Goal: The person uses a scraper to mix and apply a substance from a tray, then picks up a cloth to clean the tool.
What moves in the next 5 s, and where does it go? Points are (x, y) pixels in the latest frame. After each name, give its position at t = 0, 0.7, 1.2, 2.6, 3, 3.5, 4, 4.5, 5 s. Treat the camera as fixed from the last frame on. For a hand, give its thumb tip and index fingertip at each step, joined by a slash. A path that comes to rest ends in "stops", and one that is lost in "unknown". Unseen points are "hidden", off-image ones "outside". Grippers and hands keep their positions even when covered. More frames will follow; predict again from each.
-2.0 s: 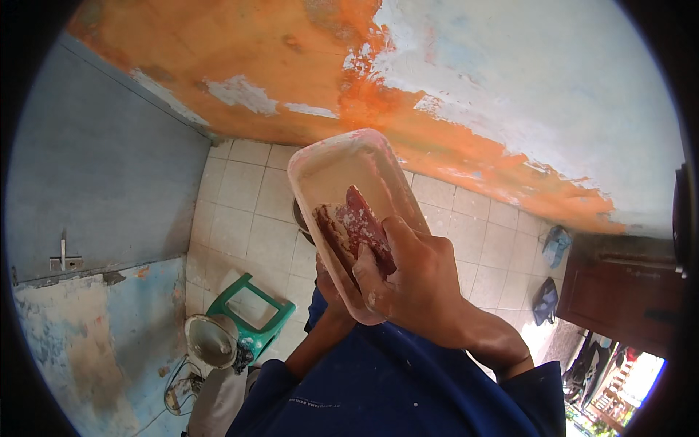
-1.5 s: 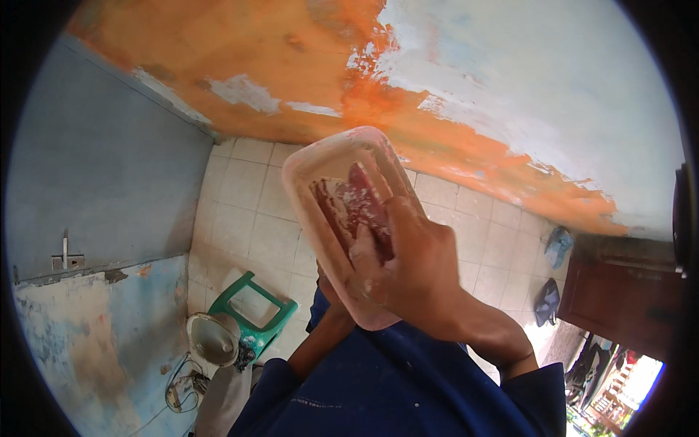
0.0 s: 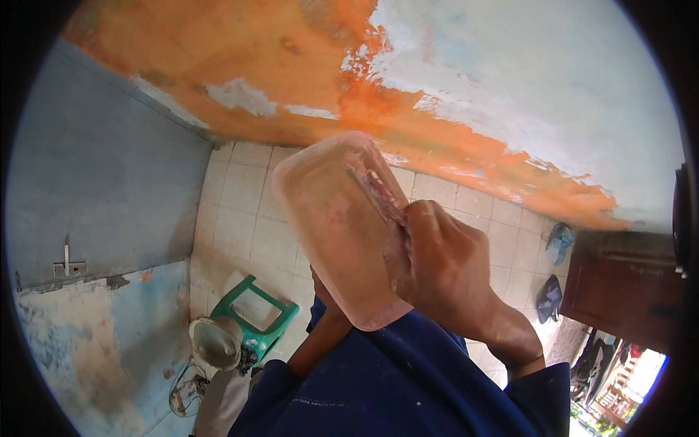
pink rectangular plastic tray: (347, 227) (360, 224) hidden hidden hidden hidden hidden hidden (371, 221)
red plastic scraper: (380, 197) (375, 193) (358, 229) (363, 232) (361, 212) (366, 225) (370, 214) (404, 213) (393, 212)
right hand: (393, 239)/(409, 231) (386, 241)/(395, 229) (371, 248)/(390, 244) (378, 256)/(394, 250) (372, 235)/(393, 236) (380, 249)/(395, 236) (379, 240)/(396, 229) (413, 241)/(433, 246) (398, 236)/(415, 231)

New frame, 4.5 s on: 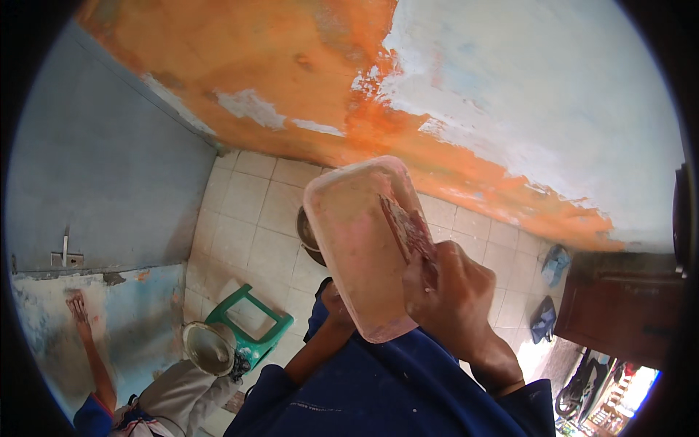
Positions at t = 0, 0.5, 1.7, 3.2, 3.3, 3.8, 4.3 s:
red plastic scraper: (410, 235) (399, 234) (409, 228) (366, 255) (377, 223) (362, 240) (360, 256)
right hand: (416, 262)/(434, 267) (402, 256)/(418, 252) (409, 248)/(426, 249) (372, 268)/(387, 269) (381, 241)/(396, 242) (371, 258)/(387, 259) (365, 277)/(380, 276)

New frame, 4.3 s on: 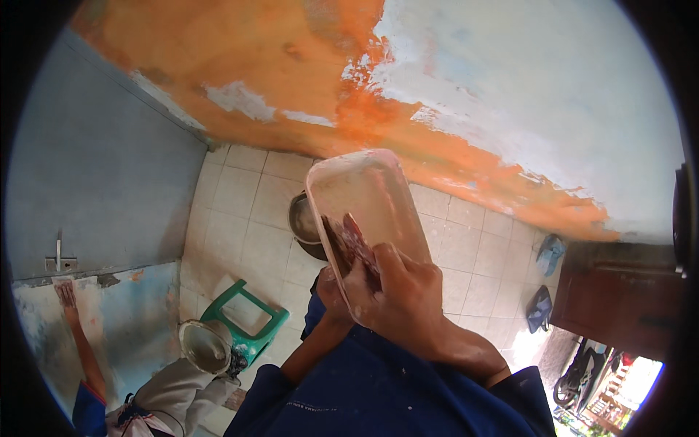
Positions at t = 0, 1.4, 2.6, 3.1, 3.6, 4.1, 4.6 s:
pink rectangular plastic tray: (367, 232) (354, 238) (298, 280) (316, 259) (337, 276) (332, 271) (332, 285)
red plastic scraper: (352, 247) (401, 235) (293, 283) (301, 257) (346, 265) (353, 261) (341, 275)
left hand: (323, 269)/(358, 237) (323, 260)/(352, 233) (273, 293)/(287, 276) (294, 279)/(305, 261) (324, 292)/(338, 275) (318, 288)/(328, 272) (321, 301)/(329, 287)
right hand: (358, 269)/(374, 267) (412, 247)/(425, 244) (356, 252)/(351, 227) (293, 282)/(302, 248) (345, 282)/(347, 265) (362, 271)/(361, 266) (350, 278)/(349, 268)

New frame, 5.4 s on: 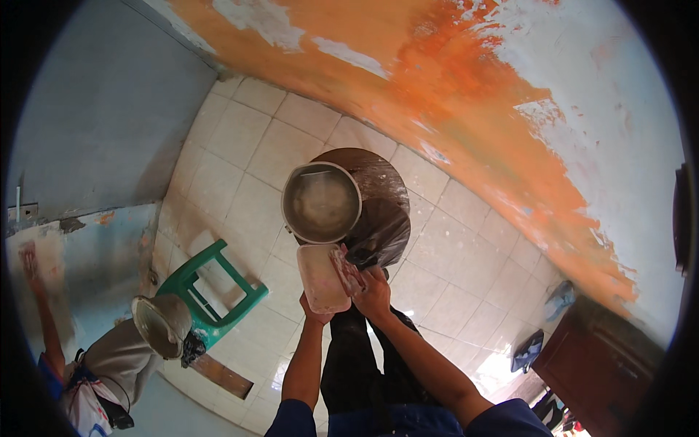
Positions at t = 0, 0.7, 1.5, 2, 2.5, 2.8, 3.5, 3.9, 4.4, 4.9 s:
red plastic scraper: (348, 272) (350, 265) (346, 271) (336, 270) (333, 271) (337, 270) (344, 272) stops
black plastic bag: (379, 232) (379, 232) (379, 232) (380, 233) (379, 232) (382, 227) (387, 197) (384, 193) (389, 195) (386, 199)
left hand: (308, 286)/(317, 273) (311, 277)/(326, 267) (314, 283)/(328, 278) (315, 292)/(324, 283) (315, 297)/(319, 286) (320, 297)/(323, 285) (327, 300)/(327, 285) stops
right hand: (353, 281)/(357, 276) (360, 271)/(366, 270) (351, 280)/(361, 275) (377, 279)/(370, 259) (400, 264)/(401, 248) (407, 256)/(405, 243) (411, 223)/(406, 210) (406, 209)/(399, 195) (409, 223)/(407, 209) (412, 224)/(404, 212)

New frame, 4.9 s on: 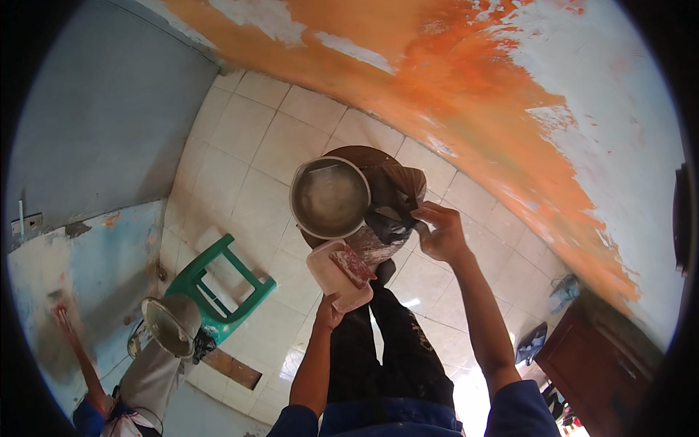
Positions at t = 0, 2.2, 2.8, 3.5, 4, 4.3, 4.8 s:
pink rectangular plastic tray: (340, 276) (351, 271) (358, 261) stops
red plastic scraper: (352, 265) (355, 257) (355, 249) stops
black plastic bag: (394, 201) (400, 204) (401, 204) (411, 205) (410, 199) (408, 197) (398, 198)
left hand: (337, 294)/(339, 281) (361, 282)/(369, 272) (380, 291)/(374, 292) (404, 219)/(399, 190) (423, 242)/(416, 236) (426, 246)/(417, 238) (396, 192)/(392, 171)
right hand: (420, 227)/(413, 215) (441, 237)/(434, 224) (439, 240)/(432, 227) (434, 239)/(433, 225) (418, 246)/(436, 217) (400, 236)/(416, 213) (415, 239)/(415, 217)

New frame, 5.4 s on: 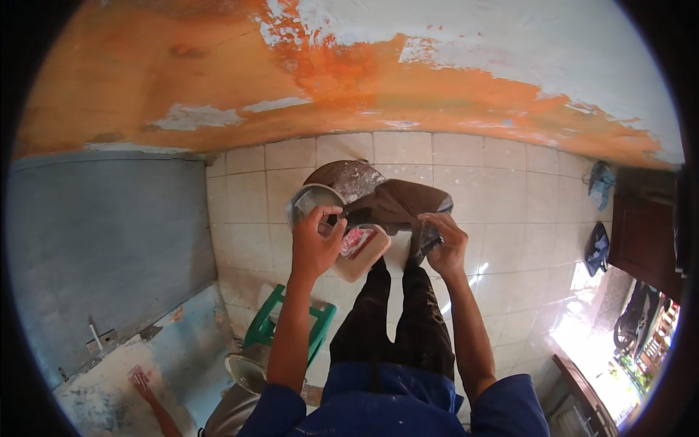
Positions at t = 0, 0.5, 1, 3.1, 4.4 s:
black plastic bag: (404, 206) (417, 274) (406, 286) (407, 287) (397, 278)
left hand: (344, 222)/(338, 212) (453, 331)/(436, 301) (438, 327)/(429, 323) (401, 319)/(397, 323) (385, 309)/(383, 314)
right hand: (430, 236)/(425, 219) (433, 302)/(438, 285) (419, 319)/(425, 303) (435, 296)/(433, 289) (426, 294)/(424, 285)

